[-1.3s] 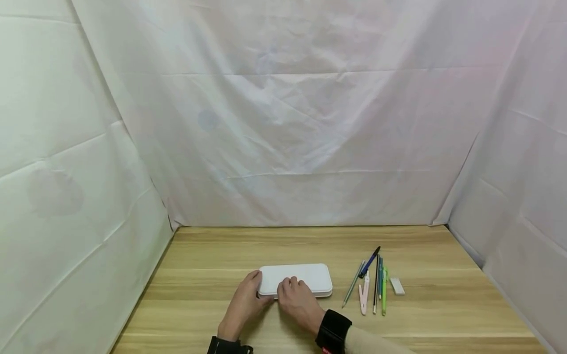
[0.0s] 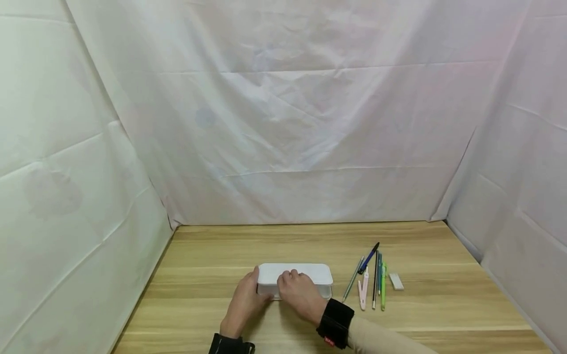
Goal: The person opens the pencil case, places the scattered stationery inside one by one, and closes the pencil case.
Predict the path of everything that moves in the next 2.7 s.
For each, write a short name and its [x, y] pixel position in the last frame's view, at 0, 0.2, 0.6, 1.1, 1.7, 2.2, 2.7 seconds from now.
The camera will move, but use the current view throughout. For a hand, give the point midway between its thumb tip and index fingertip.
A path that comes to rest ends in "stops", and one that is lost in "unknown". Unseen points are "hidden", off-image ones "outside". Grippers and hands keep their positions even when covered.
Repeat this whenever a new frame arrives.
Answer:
white plastic pencil case: [295, 281] [294, 281] [295, 281] [296, 281] [295, 277] [296, 273] [294, 268]
left hand: [263, 283] [264, 286] [268, 294] [267, 298] [268, 296] stops
right hand: [287, 282] [288, 281] [288, 277] [290, 274] [294, 262] [294, 252] [293, 244]

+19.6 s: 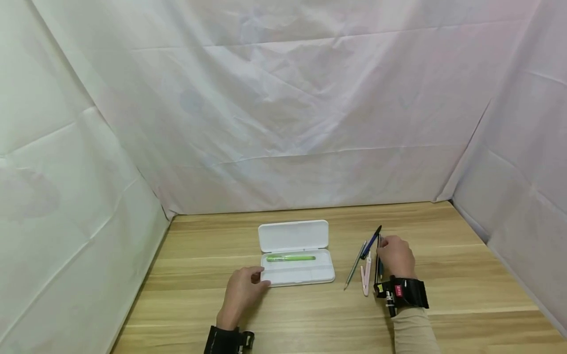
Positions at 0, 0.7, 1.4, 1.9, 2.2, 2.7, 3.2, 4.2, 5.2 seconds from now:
blue pencil: [382, 257] [382, 258] [380, 258] [377, 254] [373, 252] [371, 249] [368, 245] [357, 242] [347, 241]
right hand: [382, 253] [384, 261] [382, 261] [379, 253] [376, 248] [373, 244] [370, 242] [358, 239] [348, 237]

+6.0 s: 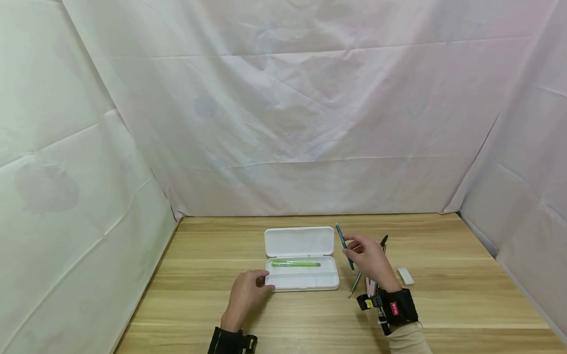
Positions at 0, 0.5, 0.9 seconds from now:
right hand: [345, 246] [339, 249] [334, 250]

